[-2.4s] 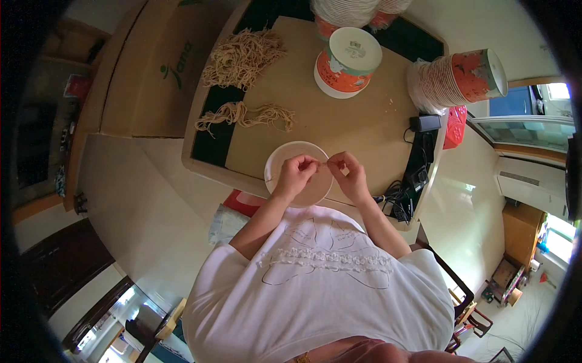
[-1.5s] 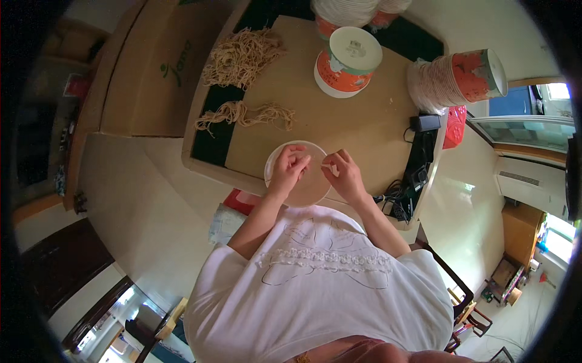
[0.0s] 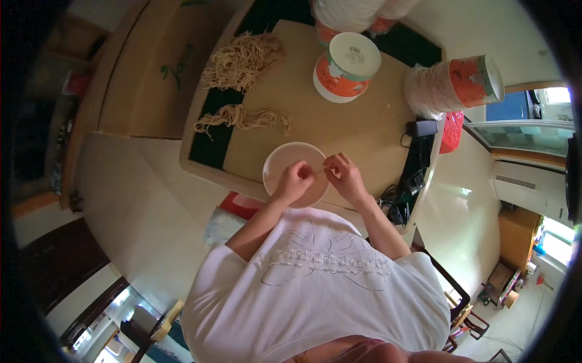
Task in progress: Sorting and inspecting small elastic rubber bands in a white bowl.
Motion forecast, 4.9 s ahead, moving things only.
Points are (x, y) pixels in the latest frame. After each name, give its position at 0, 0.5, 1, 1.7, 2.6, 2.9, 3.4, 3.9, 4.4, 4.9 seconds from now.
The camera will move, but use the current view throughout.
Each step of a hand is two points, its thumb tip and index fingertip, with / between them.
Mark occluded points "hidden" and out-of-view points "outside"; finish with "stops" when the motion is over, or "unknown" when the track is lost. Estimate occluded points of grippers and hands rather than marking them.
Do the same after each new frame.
thin beige string: (319, 172) (310, 178) (313, 175) (317, 173) (318, 171) (324, 167) (313, 174) (303, 177) (311, 168) (314, 164)
left hand: (315, 174)/(311, 172) (301, 177)/(299, 167) (312, 180)/(309, 170) (313, 178)/(314, 173) (306, 169)/(305, 172) (315, 175)/(316, 164) (306, 178)/(306, 175) (289, 181)/(288, 182) (299, 170)/(298, 174) (302, 176)/(300, 179)
right hand: (326, 172)/(326, 166) (317, 179)/(318, 176) (320, 175)/(319, 171) (323, 176)/(319, 169) (329, 176)/(328, 173) (329, 173)/(328, 165) (320, 178)/(319, 175) (319, 176)/(321, 175) (325, 173)/(326, 167) (322, 181)/(331, 172)

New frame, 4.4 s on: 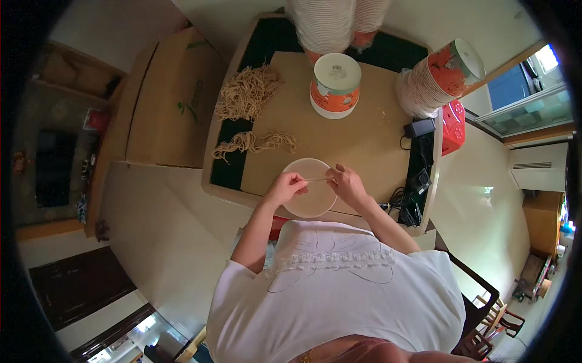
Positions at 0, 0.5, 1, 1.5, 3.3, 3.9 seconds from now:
thin beige string: (316, 180) (319, 176) (319, 186) (323, 193) (347, 180) (349, 173)
left hand: (306, 183)/(306, 187) (310, 189)/(308, 191) (315, 186)/(318, 193) (315, 193)/(311, 203) (342, 179)/(339, 176) (346, 185)/(340, 185)
right hand: (330, 183)/(330, 178) (328, 191)/(336, 182) (322, 191)/(323, 185) (330, 199)/(329, 195) (352, 182)/(352, 179) (349, 173)/(349, 172)

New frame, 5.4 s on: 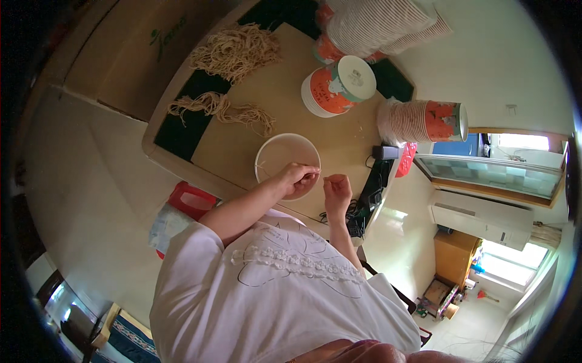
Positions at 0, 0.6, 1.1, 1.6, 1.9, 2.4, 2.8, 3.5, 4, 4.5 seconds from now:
thin beige string: (322, 177) (322, 176) (318, 176) (318, 168) (316, 166) (318, 166) (316, 166) (317, 165) (317, 166) (316, 170)
right hand: (325, 179)/(327, 178) (326, 179)/(326, 185) (319, 181)/(318, 178) (321, 170)/(323, 168) (318, 167)/(325, 160) (317, 168)/(326, 159) (318, 171)/(325, 159) (318, 170)/(323, 160) stops

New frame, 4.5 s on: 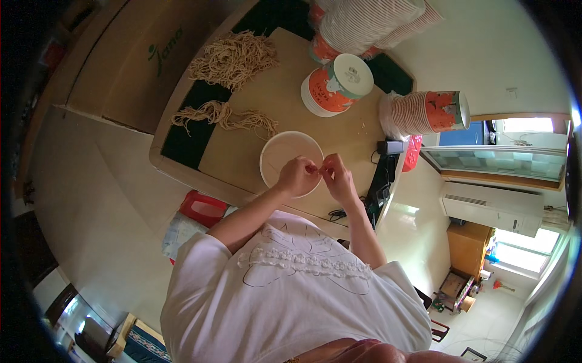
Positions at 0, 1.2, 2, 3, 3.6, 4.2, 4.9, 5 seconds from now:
left hand: (318, 171)/(314, 171) (317, 169)/(318, 173) (307, 165)/(312, 162) (315, 171)/(316, 168) stops

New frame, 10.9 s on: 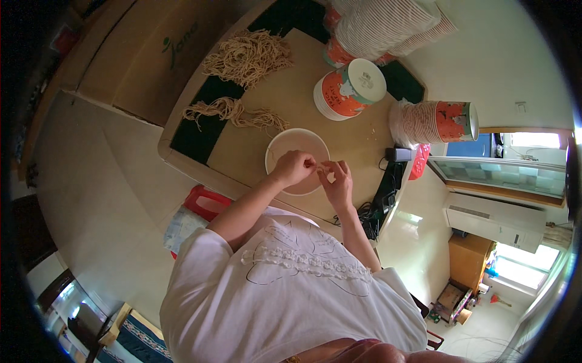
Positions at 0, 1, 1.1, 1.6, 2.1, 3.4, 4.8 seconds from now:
left hand: (313, 168)/(312, 166) (316, 168)/(317, 165) (314, 166)/(315, 163) (316, 170)/(316, 167) (308, 165)/(307, 161) (309, 156)/(306, 152) (303, 164)/(302, 162)
right hand: (323, 171)/(325, 169) (321, 173)/(324, 172) (322, 173)/(324, 172) (321, 173)/(323, 172) (323, 172)/(325, 173) (323, 171)/(321, 169) (320, 176)/(332, 157)

